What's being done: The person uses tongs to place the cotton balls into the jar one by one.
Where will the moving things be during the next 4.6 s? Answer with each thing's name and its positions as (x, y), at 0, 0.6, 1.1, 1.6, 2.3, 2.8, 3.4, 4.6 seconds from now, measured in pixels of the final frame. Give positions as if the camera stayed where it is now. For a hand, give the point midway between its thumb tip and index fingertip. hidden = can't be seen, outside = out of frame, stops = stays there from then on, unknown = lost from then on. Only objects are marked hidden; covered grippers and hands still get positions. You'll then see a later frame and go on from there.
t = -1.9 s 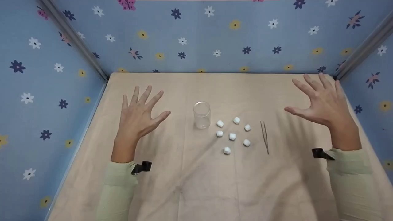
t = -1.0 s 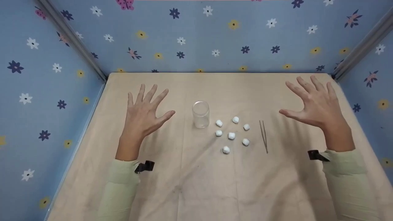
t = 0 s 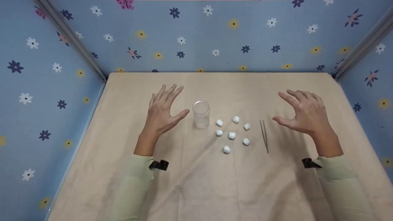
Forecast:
metal tweezers: (265, 136) (265, 136) (265, 136) (265, 136) (265, 136) (264, 136) (265, 131) (269, 129)
left hand: (181, 96) (185, 99) (190, 104) (192, 106) (195, 110) stops
right hand: (273, 103) (267, 110) (265, 116) (263, 123) (260, 130) (260, 132) (262, 131) (267, 129)

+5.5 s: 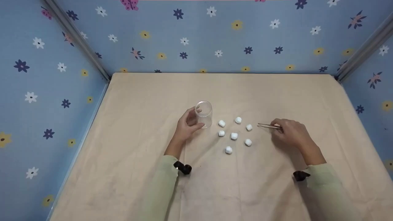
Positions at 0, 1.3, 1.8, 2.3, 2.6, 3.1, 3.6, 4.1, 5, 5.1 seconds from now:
metal tweezers: (273, 126) (269, 126) (267, 127) (265, 128) (265, 128) (265, 127) (266, 123) (266, 117) (261, 112) (260, 111)
white cotton ball: (249, 128) (249, 128) (249, 128) (248, 128) (248, 128) (248, 127) (249, 123) (249, 116) (244, 111) (243, 111)
right hand: (268, 126) (264, 124) (262, 125) (259, 126) (258, 127) (259, 126) (261, 121) (261, 115) (256, 110) (255, 109)

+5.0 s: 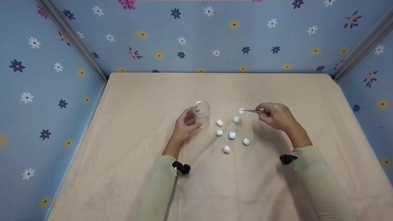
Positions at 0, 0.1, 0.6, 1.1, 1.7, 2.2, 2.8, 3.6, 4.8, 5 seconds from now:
metal tweezers: (259, 111) (258, 111) (253, 107) (247, 102) (237, 101) (229, 100) (221, 101) (220, 103) (222, 104) (223, 105)
white cotton ball: (241, 110) (240, 110) (235, 106) (229, 102) (219, 100) (211, 101) (203, 102) (202, 103) (204, 107) (206, 107)
right hand: (253, 109) (253, 109) (248, 105) (241, 101) (232, 99) (224, 99) (216, 100) (216, 101) (217, 103) (219, 103)

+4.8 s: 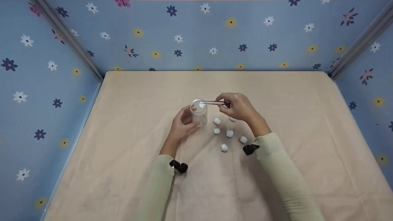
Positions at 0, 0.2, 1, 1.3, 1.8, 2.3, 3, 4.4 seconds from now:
metal tweezers: (219, 103) (220, 103) (230, 103) (236, 104) (247, 104) (248, 108) (249, 113) (249, 118)
white cotton ball: (201, 105) (203, 106) (204, 119) stops
right hand: (214, 101) (216, 102) (226, 101) (231, 102) (242, 102) (243, 106) (244, 111) (244, 117)

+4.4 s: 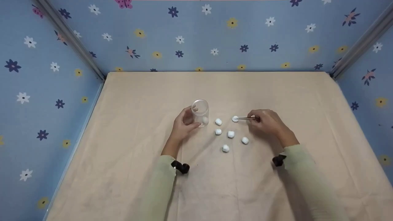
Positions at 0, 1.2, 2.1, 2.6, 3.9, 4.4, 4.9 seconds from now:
metal tweezers: (251, 118) (252, 113) (253, 106) (251, 104) (238, 99) (232, 97) (224, 99)
white cotton ball: (235, 119) (236, 113) (236, 106) (233, 103) (220, 99) (214, 97) (207, 100)
right hand: (245, 117) (248, 112) (248, 104) (245, 102) (232, 98) (227, 96) (219, 97)

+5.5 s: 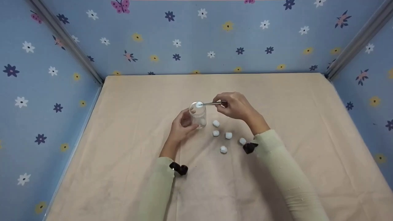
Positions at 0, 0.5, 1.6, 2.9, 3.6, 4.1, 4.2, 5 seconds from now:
metal tweezers: (216, 103) (216, 104) (222, 103) (233, 106) (230, 112) (229, 116) (229, 117) (230, 120)
white cotton ball: (199, 105) (195, 122) stops
right hand: (211, 102) (212, 103) (217, 101) (228, 104) (225, 111) (226, 115) (225, 116) (225, 119)

